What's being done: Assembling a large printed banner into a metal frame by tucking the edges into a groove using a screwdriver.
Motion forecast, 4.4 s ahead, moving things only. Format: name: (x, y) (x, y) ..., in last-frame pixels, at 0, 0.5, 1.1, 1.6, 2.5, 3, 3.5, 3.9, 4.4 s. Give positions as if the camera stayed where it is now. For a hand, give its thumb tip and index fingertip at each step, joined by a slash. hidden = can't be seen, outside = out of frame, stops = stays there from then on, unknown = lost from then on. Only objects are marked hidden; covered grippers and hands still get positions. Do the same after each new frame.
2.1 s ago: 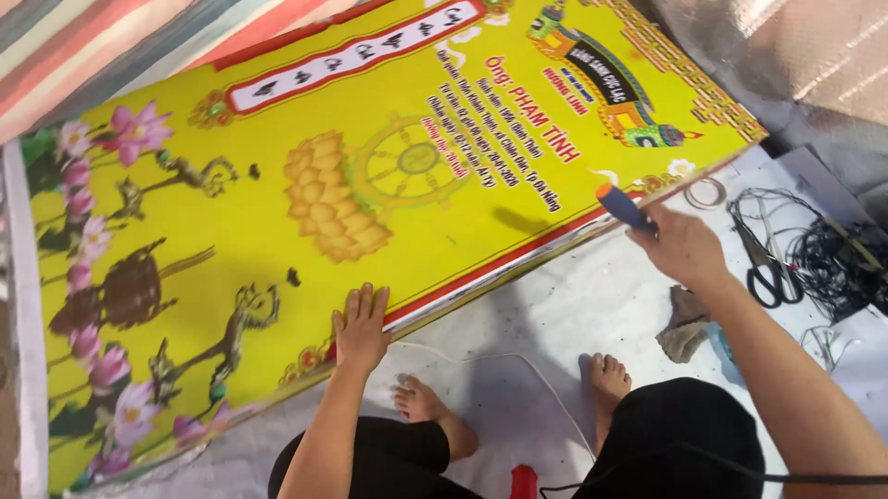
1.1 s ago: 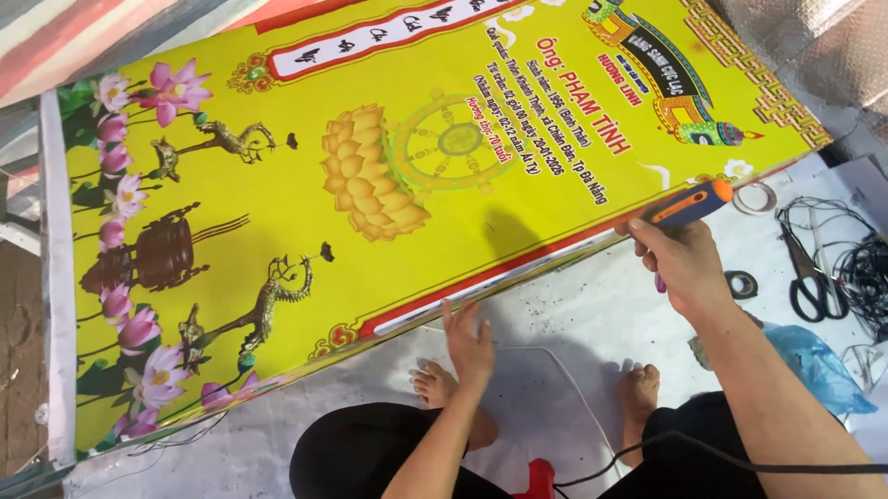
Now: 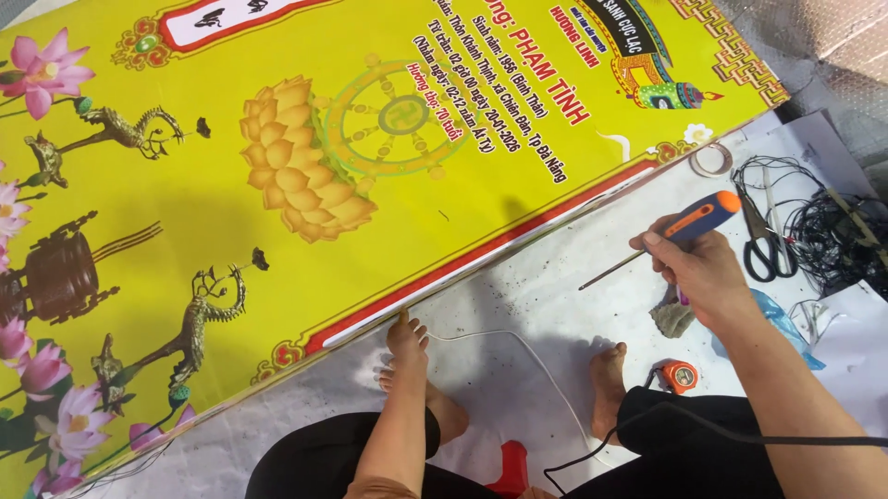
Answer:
blue and orange screwdriver: (669, 236) (620, 270) (547, 304) (540, 309) stops
left hand: (402, 312)/(411, 318) (454, 303)/(458, 301) (405, 297)/(404, 286) (411, 286)/(407, 276) (408, 295)/(405, 285) (465, 270)/(466, 254) (473, 265)/(470, 249) (475, 266)/(472, 249) (496, 252)/(490, 240)
right hand: (648, 239)/(645, 233) (600, 275)/(613, 272) (546, 301)/(538, 293) (436, 272)/(436, 260) (468, 264)/(467, 250) (490, 254)/(493, 239) (496, 250)/(499, 236) (514, 241)/(512, 229) (519, 233)/(518, 223)

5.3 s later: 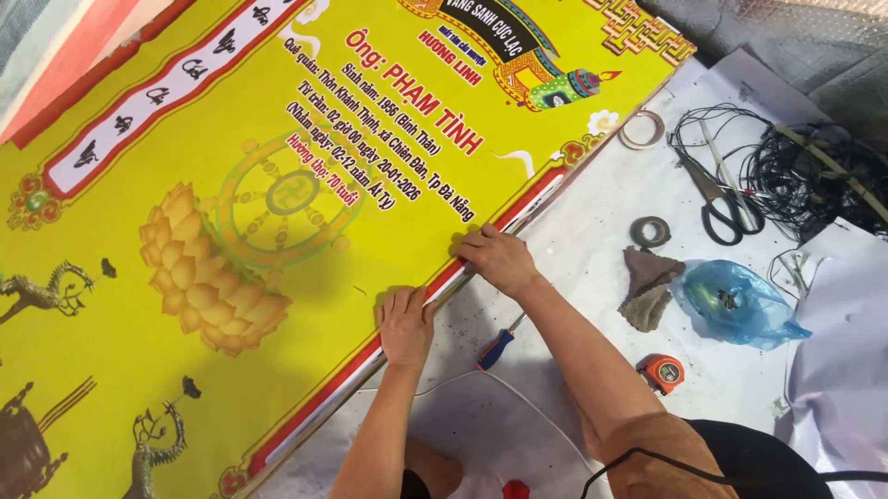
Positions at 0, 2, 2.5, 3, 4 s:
blue and orange screwdriver: (506, 334) (506, 334) (506, 334) (506, 334) (386, 462)
thin beige tape roll: (641, 130) (641, 130) (649, 149) (688, 231) (688, 231)
left hand: (433, 300)/(425, 289) (491, 461)/(488, 431) unknown
right hand: (462, 267)/(462, 255) (676, 265)/(678, 248) (641, 195)/(634, 182) (643, 260)/(639, 251) (454, 384)/(463, 382)

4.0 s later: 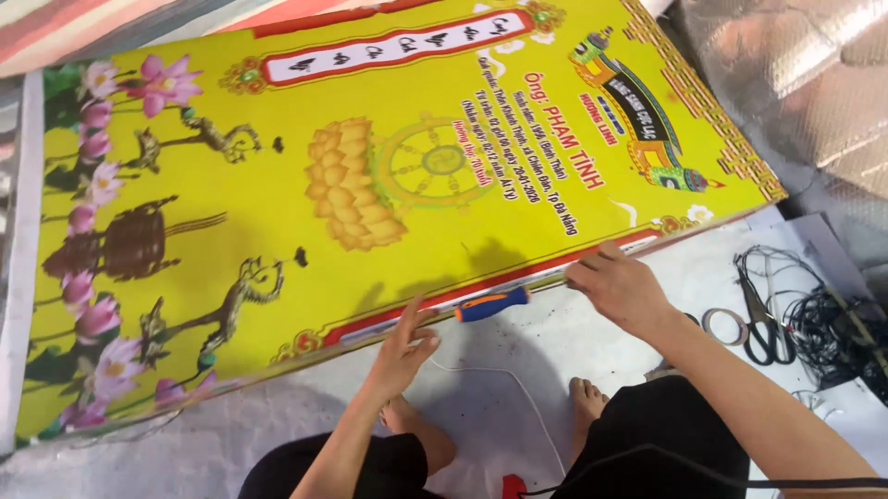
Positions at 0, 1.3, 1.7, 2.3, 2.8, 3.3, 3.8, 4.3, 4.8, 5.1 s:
blue and orange screwdriver: (516, 295) (410, 262) (399, 259) (414, 254) (429, 254) (424, 254) (422, 254) (431, 254) (449, 235) (450, 245)
left hand: (433, 338)/(423, 297) (367, 306)/(365, 302) (368, 304)/(364, 300) (370, 308)/(367, 297) (371, 308)/(368, 296) (294, 302)/(245, 320) (309, 315)/(323, 329) (307, 310)/(324, 322) (304, 310)/(321, 331) (303, 311)/(320, 331)
right hand: (568, 278)/(576, 279) (404, 285)/(420, 271) (388, 271)/(402, 261) (401, 272)/(416, 257) (426, 269)/(431, 246) (422, 270)/(422, 246) (423, 271)/(423, 246) (431, 265)/(434, 251) (488, 252)/(472, 232) (485, 239)/(466, 237)

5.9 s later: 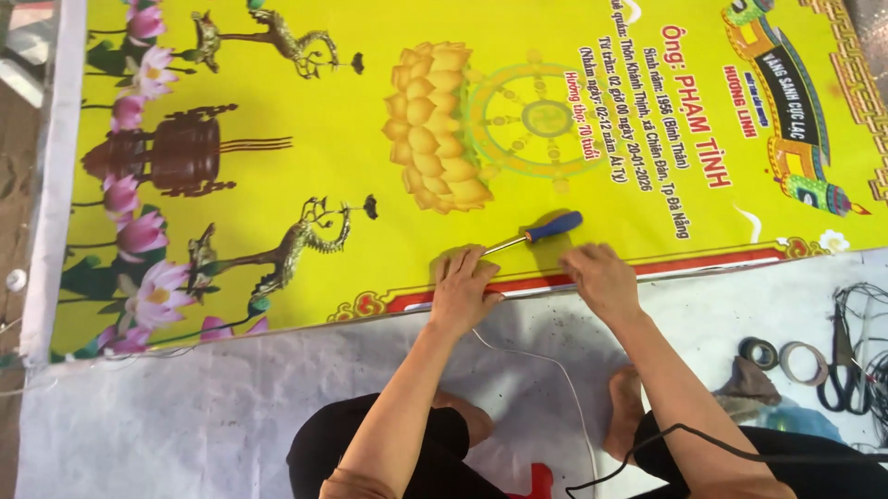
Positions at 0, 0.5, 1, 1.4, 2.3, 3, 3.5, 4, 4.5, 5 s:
left hand: (497, 299)/(495, 271) (501, 298)/(496, 271) (501, 300)/(494, 273) (499, 301)/(494, 273) (483, 304)/(484, 288) (467, 298)/(467, 284) (431, 300)/(429, 291) (403, 302)/(399, 298) (383, 310)/(382, 304) (363, 310)/(359, 304)
right hand: (565, 267)/(564, 260) (547, 292)/(551, 274) (547, 294)/(552, 278) (523, 301)/(530, 286) (508, 301)/(510, 284) (487, 296)/(491, 284) (460, 300)/(466, 284) (438, 304)/(442, 289) (418, 305)/(416, 290) (392, 303)/(391, 289)

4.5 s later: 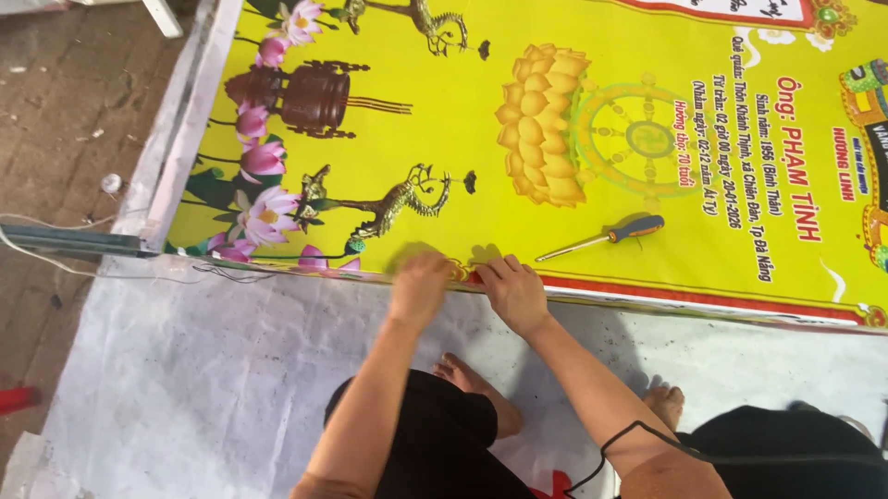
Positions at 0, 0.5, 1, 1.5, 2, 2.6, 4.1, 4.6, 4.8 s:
left hand: (445, 278)/(446, 272) (428, 273)/(426, 266) (409, 272)/(405, 255) (405, 275)/(403, 256) (510, 300)/(514, 275) (641, 333)/(650, 314) (699, 335)/(687, 319) stops
right hand: (478, 282)/(480, 268) (456, 274)/(459, 260) (432, 270)/(435, 260) (451, 280)/(438, 263) (711, 293)/(704, 259) (725, 329)/(716, 324) (748, 337)/(745, 321) (764, 337)/(770, 323) (775, 340)/(782, 324)

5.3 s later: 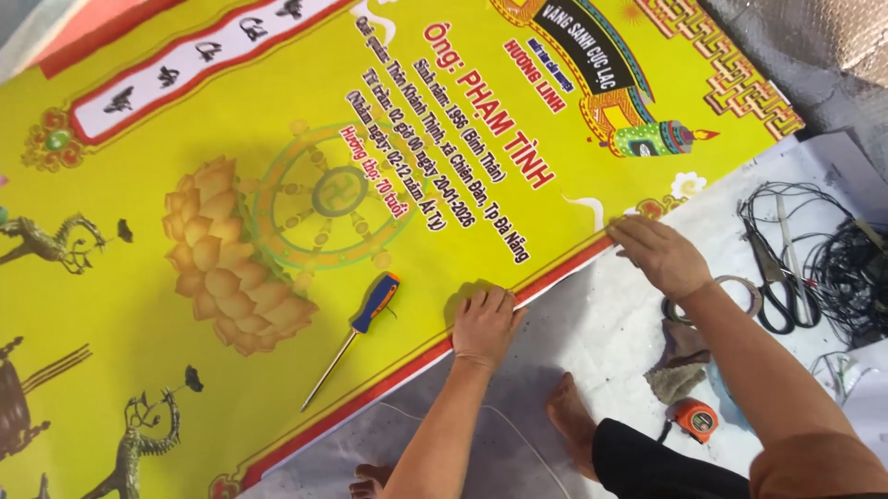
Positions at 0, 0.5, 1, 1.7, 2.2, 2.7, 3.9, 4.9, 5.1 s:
right hand: (615, 250)/(610, 226) (603, 257)/(608, 233) (628, 240)/(633, 222) (656, 229)/(643, 210) (668, 218)/(661, 199) (668, 202)/(664, 224) (679, 181)/(681, 208) (706, 164)/(708, 187) (714, 163)/(713, 186)

